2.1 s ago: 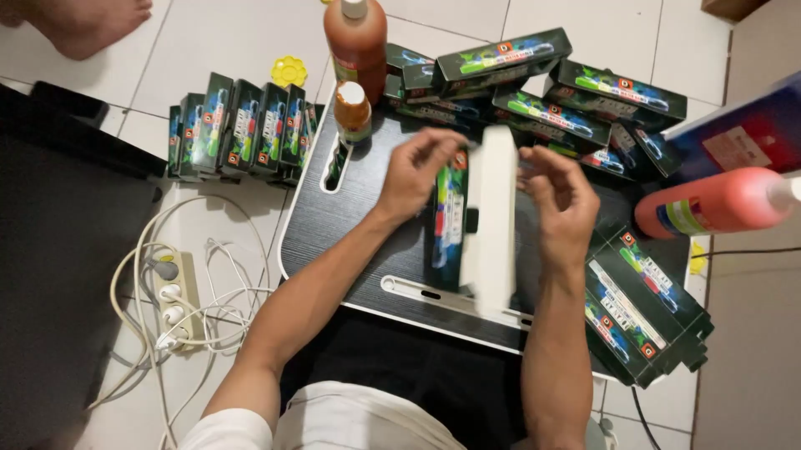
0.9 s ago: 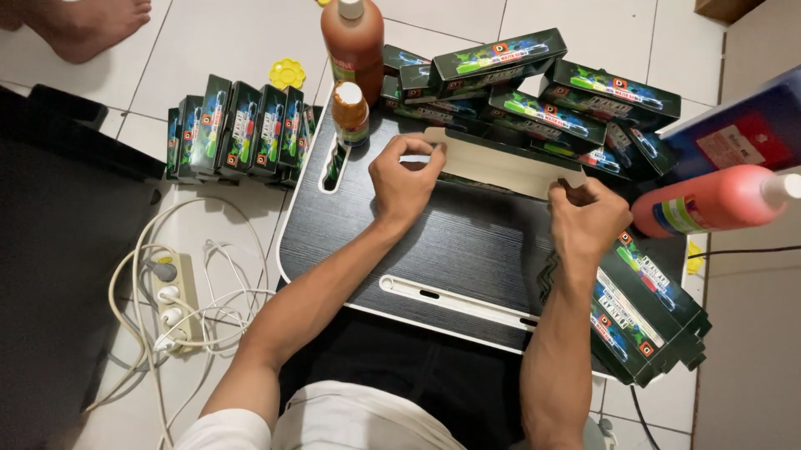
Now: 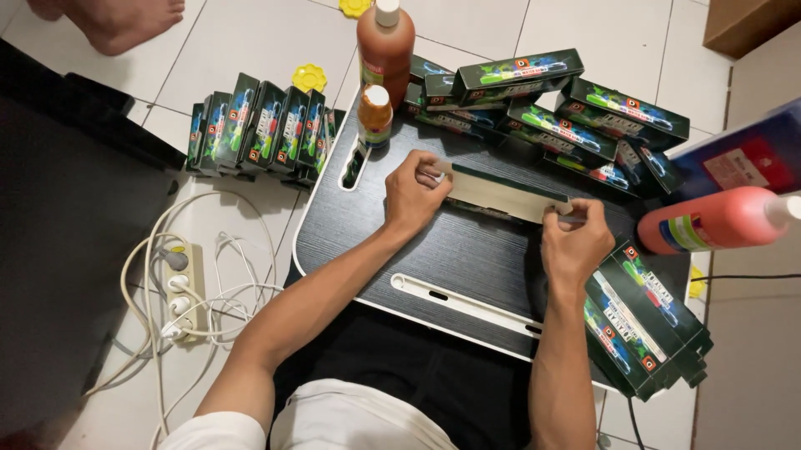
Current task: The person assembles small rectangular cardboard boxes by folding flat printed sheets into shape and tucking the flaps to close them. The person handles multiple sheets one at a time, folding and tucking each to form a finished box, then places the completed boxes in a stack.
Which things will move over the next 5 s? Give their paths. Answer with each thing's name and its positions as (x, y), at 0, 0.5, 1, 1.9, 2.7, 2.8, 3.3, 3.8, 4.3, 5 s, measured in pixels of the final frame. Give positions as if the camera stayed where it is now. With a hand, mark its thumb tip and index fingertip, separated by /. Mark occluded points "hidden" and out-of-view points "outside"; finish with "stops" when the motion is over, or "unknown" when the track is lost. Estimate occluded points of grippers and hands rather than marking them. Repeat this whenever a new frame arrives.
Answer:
left hand: (447, 180)/(434, 164) (456, 180)/(443, 175) (461, 179)/(456, 169) (459, 185)/(457, 166) (465, 185)/(459, 166) (466, 185)/(459, 167) (467, 194)/(462, 173) stops
right hand: (555, 216)/(570, 205) (547, 211)/(561, 215) (554, 209)/(569, 204) (548, 217)/(562, 196) (544, 218)/(559, 197) (544, 217)/(559, 196) (546, 218)/(559, 198) (548, 219)/(560, 198) (539, 223)/(560, 199) (542, 220)/(551, 202)

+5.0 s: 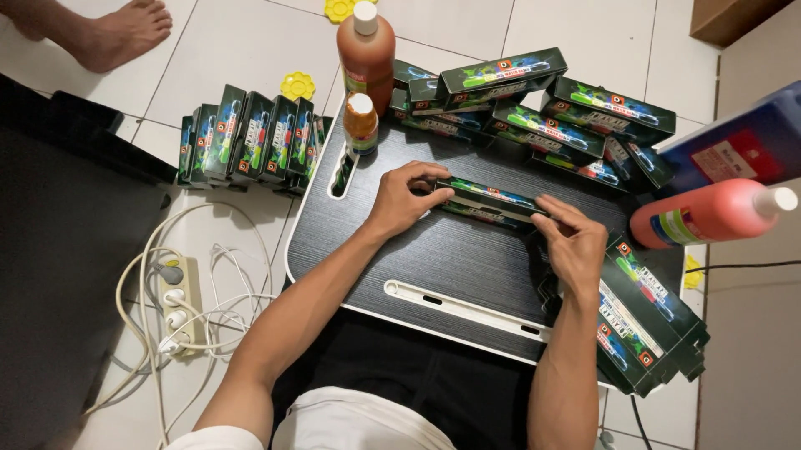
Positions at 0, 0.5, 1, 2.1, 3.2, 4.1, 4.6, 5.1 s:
dark green printed cardboard box: (492, 204) (490, 204) (489, 204) (488, 206) (502, 198) (168, 119) (196, 128) (206, 126)
left hand: (451, 195)/(448, 174) (450, 197)/(448, 177) (449, 196)/(449, 178) (456, 213)/(459, 189) (460, 211)/(456, 190) (172, 151)/(151, 152) (191, 153)/(177, 155) (193, 149)/(178, 150)
right hand: (531, 217)/(539, 198) (532, 220)/(538, 204) (530, 224)/(542, 204) (526, 218)/(540, 200) (587, 197)/(566, 185) (547, 191)/(533, 188) stops

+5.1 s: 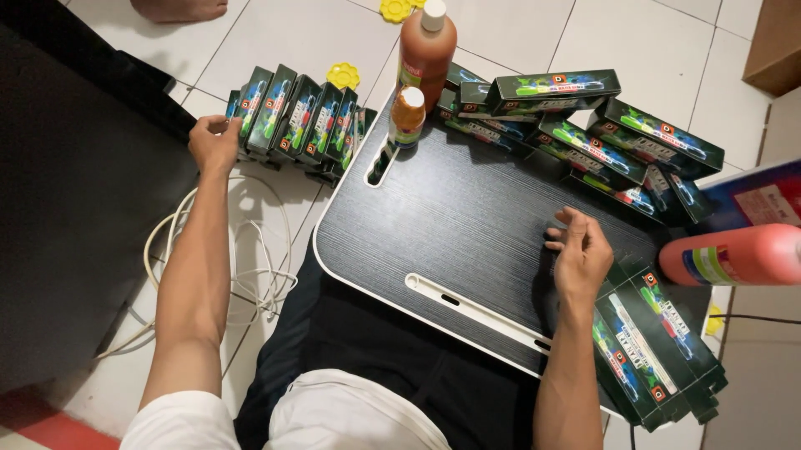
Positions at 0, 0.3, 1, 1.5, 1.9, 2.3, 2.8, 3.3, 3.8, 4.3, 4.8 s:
flat printed box sheet with white back: (650, 345) (650, 345) (650, 345) (650, 345) (650, 345) (650, 345) (650, 345) (650, 345) (650, 345) (650, 336) (646, 328)
left hand: (237, 120)/(223, 119) (227, 107)/(207, 105) (529, 216)/(525, 207) (512, 214)/(509, 212) (512, 213)/(509, 211) (511, 213)/(507, 211) (512, 213)/(508, 210) (518, 211)/(515, 207) (513, 217)/(508, 214) stops
right hand: (582, 213)/(566, 209) (582, 213)/(566, 209) (529, 220)/(550, 200) (546, 213)/(542, 212) (521, 220)/(534, 212) (555, 221)/(541, 207) (552, 209)/(539, 208) (546, 209)/(546, 211) (583, 253)/(603, 241) (589, 359)/(617, 334) (623, 348)/(622, 344)

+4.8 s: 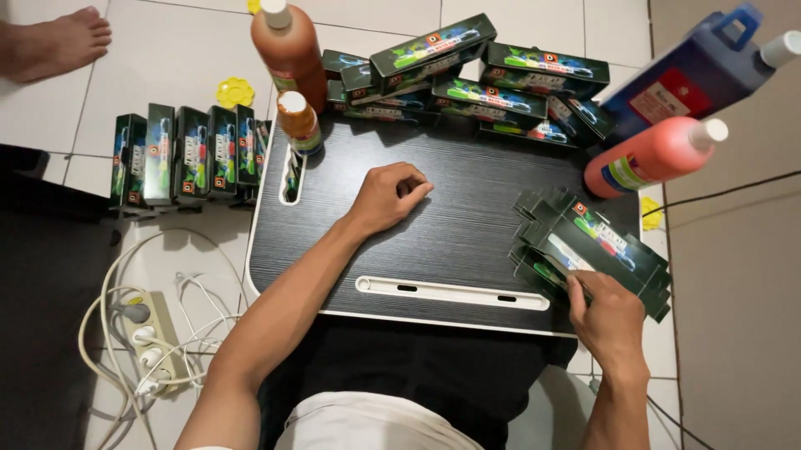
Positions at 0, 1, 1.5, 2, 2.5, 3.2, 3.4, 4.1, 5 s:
flat printed box sheet with white back: (591, 254) (549, 200) (448, 226) (432, 231) (431, 231) (435, 228) (436, 229) (437, 219) (428, 212)
left hand: (427, 188)/(424, 188) (406, 166)/(423, 178) (413, 188)/(414, 167) (409, 183)/(408, 178) (409, 181)/(408, 177) (411, 179)/(407, 166) (422, 187)/(420, 175) (446, 270)/(439, 244) (443, 260)/(435, 254)
right hand: (571, 282)/(570, 278) (630, 207)/(662, 203) (499, 185)/(528, 171) (473, 199)/(496, 179) (474, 197)/(494, 180) (480, 197)/(498, 182) (481, 198)/(498, 183) (486, 198)/(512, 170) (481, 200)/(496, 178)

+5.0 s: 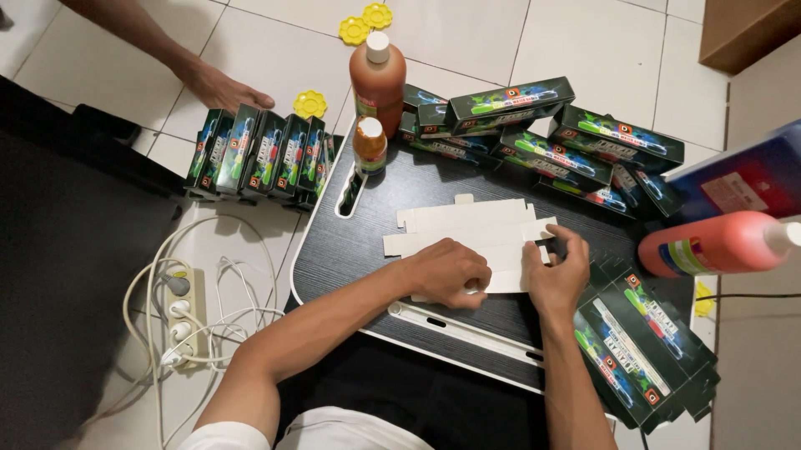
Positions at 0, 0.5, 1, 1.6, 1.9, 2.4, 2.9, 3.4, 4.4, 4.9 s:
flat printed box sheet with white back: (471, 246) (460, 237) stops
left hand: (481, 297)/(473, 289) (482, 281)/(476, 281) (483, 282)/(479, 279) (485, 285)/(479, 275) (483, 283)/(475, 272) (484, 278)/(472, 276) (484, 277)/(471, 276) (486, 275)/(471, 275) (494, 275)/(469, 268) (476, 284)/(460, 250)
right hand: (529, 245)/(548, 227) (507, 254)/(517, 249) (502, 263)/(512, 262) (500, 262)/(510, 262) (500, 262)/(512, 261) (502, 262)/(516, 254) (502, 260)/(515, 256) (503, 258)/(519, 250) (498, 259)/(527, 250) (502, 257)/(532, 249)

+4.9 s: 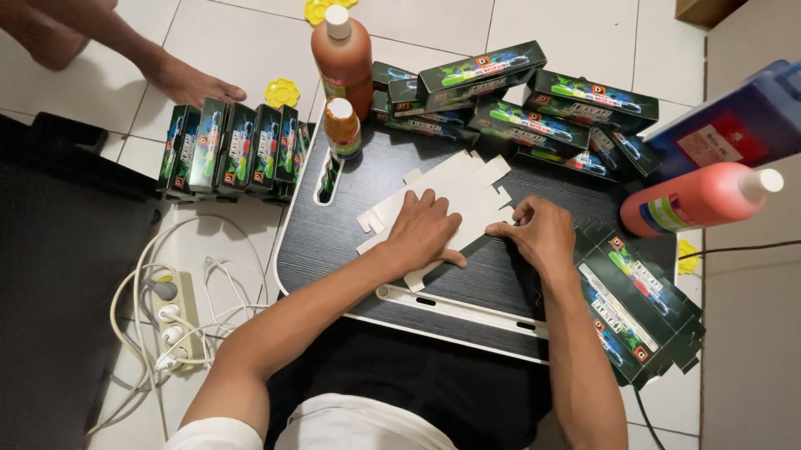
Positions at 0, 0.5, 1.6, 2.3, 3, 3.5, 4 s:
flat printed box sheet with white back: (439, 215) (446, 217) (440, 218) (446, 214) (438, 214) (453, 231) (445, 231)
left hand: (463, 263)/(444, 231) (434, 290)/(446, 240) (464, 268)/(452, 232) (437, 292)/(452, 236) (476, 260)/(465, 249) (477, 241)/(471, 234) (466, 237)/(466, 221)
right hand: (488, 234)/(517, 224) (499, 224)/(523, 224) (488, 235)/(517, 222) (503, 221)/(523, 216) (500, 216)/(512, 216) (494, 210)/(507, 196) (472, 228)/(490, 202)

